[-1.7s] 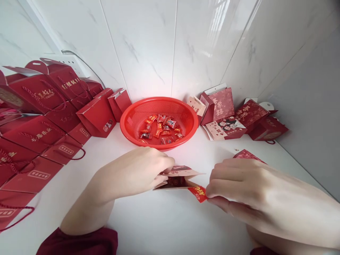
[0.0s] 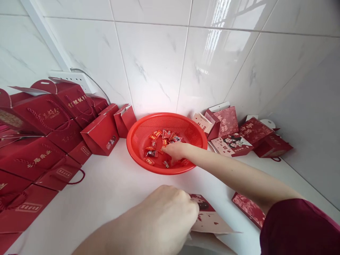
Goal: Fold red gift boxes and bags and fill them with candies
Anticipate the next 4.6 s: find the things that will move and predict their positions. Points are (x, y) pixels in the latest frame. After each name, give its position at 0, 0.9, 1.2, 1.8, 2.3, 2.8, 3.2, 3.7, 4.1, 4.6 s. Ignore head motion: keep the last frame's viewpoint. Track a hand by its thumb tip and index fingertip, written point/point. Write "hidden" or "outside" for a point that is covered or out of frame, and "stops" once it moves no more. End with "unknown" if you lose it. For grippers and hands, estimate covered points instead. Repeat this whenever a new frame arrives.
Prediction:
gift bag with cartoon couple: (207, 221) (208, 219) (207, 219) (208, 218) (208, 216) (210, 218) (208, 218) (187, 209) stops
red candy with gold ends: hidden hidden hidden hidden hidden hidden hidden (182, 132) (214, 168) (204, 162)
left hand: (177, 225)/(181, 234) (181, 217)/(183, 227) (181, 215)/(183, 226) (180, 216)/(182, 227) (181, 216)/(183, 225) (181, 216)/(184, 227) (177, 215)/(182, 226) (189, 175)/(173, 182) (204, 162)/(198, 170) (193, 156)/(185, 172)
right hand: (173, 164)/(167, 155) (177, 148)/(177, 144) (172, 145)/(172, 144) (170, 148)/(161, 142) (167, 135)/(166, 133) (163, 137)/(163, 135) (166, 145)/(168, 143) (181, 141)/(177, 127) (205, 174)/(222, 159) (202, 170)/(212, 161)

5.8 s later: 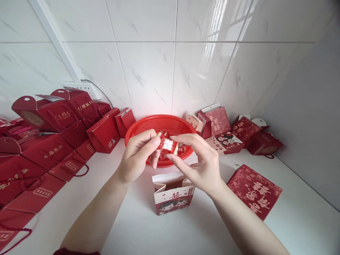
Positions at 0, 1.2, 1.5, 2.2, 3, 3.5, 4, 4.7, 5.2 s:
gift bag with cartoon couple: (173, 195) (173, 195) (173, 195) (175, 194) (168, 183) (169, 191) (172, 186) (170, 213) (173, 182)
red candy with gold ends: (168, 145) (174, 156) (175, 154) (188, 155) (175, 186) (181, 205) (178, 191) (174, 176) hidden
left hand: (160, 138)/(155, 153) (171, 158)/(170, 155) (173, 157)/(170, 160) (173, 192)/(177, 182) (167, 176)/(153, 179) (163, 172)/(153, 182) (172, 173)/(161, 182) (170, 173)/(177, 181) (172, 165)/(179, 168)
right hand: (171, 155)/(172, 141) (181, 162)/(176, 154) (185, 157)/(178, 150) (204, 160)/(203, 161) (190, 183)/(184, 191) (201, 205)/(192, 229) (192, 192)/(181, 200) (182, 173)/(180, 177) (181, 171)/(179, 171)

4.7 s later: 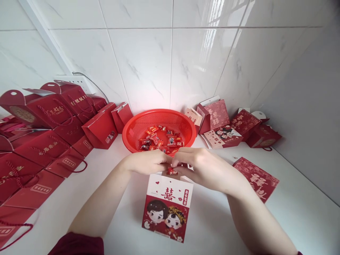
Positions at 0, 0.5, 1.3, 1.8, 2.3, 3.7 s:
gift bag with cartoon couple: (168, 205) (171, 176) (177, 179) (182, 190) (179, 187) (114, 189)
left hand: (167, 168)/(175, 175) (169, 160)/(176, 162) (169, 169)/(169, 164) (180, 180)/(175, 174) (176, 169)/(166, 173) (111, 157)/(92, 166)
right hand: (180, 168)/(177, 171) (178, 166)/(176, 165) (192, 166)/(193, 164) (189, 175)/(188, 168) (184, 172)/(193, 174) (181, 171)/(170, 169)

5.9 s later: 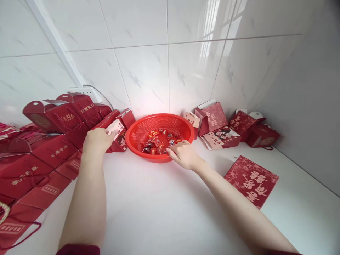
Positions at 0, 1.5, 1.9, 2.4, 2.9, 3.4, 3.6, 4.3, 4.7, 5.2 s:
small gold fastener: (235, 157) (235, 157) (223, 151) (204, 141) (193, 155) (194, 162) (195, 170) (194, 166) (193, 164) (195, 168)
left hand: (120, 133)/(114, 135) (170, 146)/(163, 155) (170, 146)/(163, 155) (174, 144)/(176, 143) (188, 158)/(193, 155) (189, 166)/(190, 164) (194, 174)/(191, 171) (191, 170)/(190, 165) (189, 169)/(191, 164) (192, 173)/(192, 169)
right hand: (168, 150)/(174, 158) (266, 143)/(261, 140) (232, 153)/(234, 150) (207, 143)/(204, 144) (198, 157)/(196, 157) (197, 162)/(197, 162) (198, 169)/(199, 170) (200, 170)/(197, 168) stops

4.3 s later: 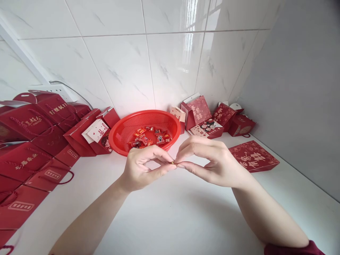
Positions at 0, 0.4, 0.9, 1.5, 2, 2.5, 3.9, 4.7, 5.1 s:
small gold fastener: (174, 164) (174, 162) (176, 165) (178, 173) (177, 166) (177, 161) (174, 155) (173, 161) (175, 160)
left hand: (174, 167)/(172, 163) (172, 167)/(173, 161) (175, 170)/(174, 166) (178, 179)/(175, 175) (177, 170)/(174, 166) (175, 163)/(178, 162) (173, 160)/(177, 166) (174, 163)/(175, 175) (169, 160)/(172, 161)
right hand: (182, 167)/(178, 166) (182, 165)/(178, 166) (183, 165)/(180, 166) (183, 172)/(181, 173) (183, 166)/(182, 168) (183, 161)/(183, 161) (177, 156)/(179, 161) (176, 167)/(178, 167) (180, 162)/(180, 164)

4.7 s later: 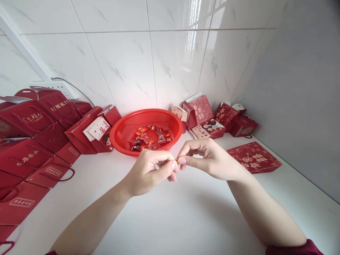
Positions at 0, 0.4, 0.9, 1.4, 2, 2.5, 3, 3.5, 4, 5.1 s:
small gold fastener: (176, 160) (178, 160) (181, 164) (180, 159) (178, 156) (178, 156) (177, 153) (177, 152) (177, 152) (174, 150)
left hand: (177, 163)/(177, 175) (171, 159)/(175, 160) (178, 167)/(187, 162) (175, 162)/(185, 158) (175, 160)/(183, 154) (173, 160)/(182, 153) (172, 157)/(180, 154) (173, 156)/(178, 154) (174, 156)/(178, 156) (175, 151)/(175, 155)
right hand: (179, 166)/(181, 167) (183, 161)/(183, 164) (183, 163)/(184, 167) (183, 160)/(183, 165) (179, 159)/(180, 162) (181, 158)/(180, 162) (179, 160)/(179, 158) (181, 154)/(179, 158) (182, 153)/(180, 158) (179, 155)/(178, 156)

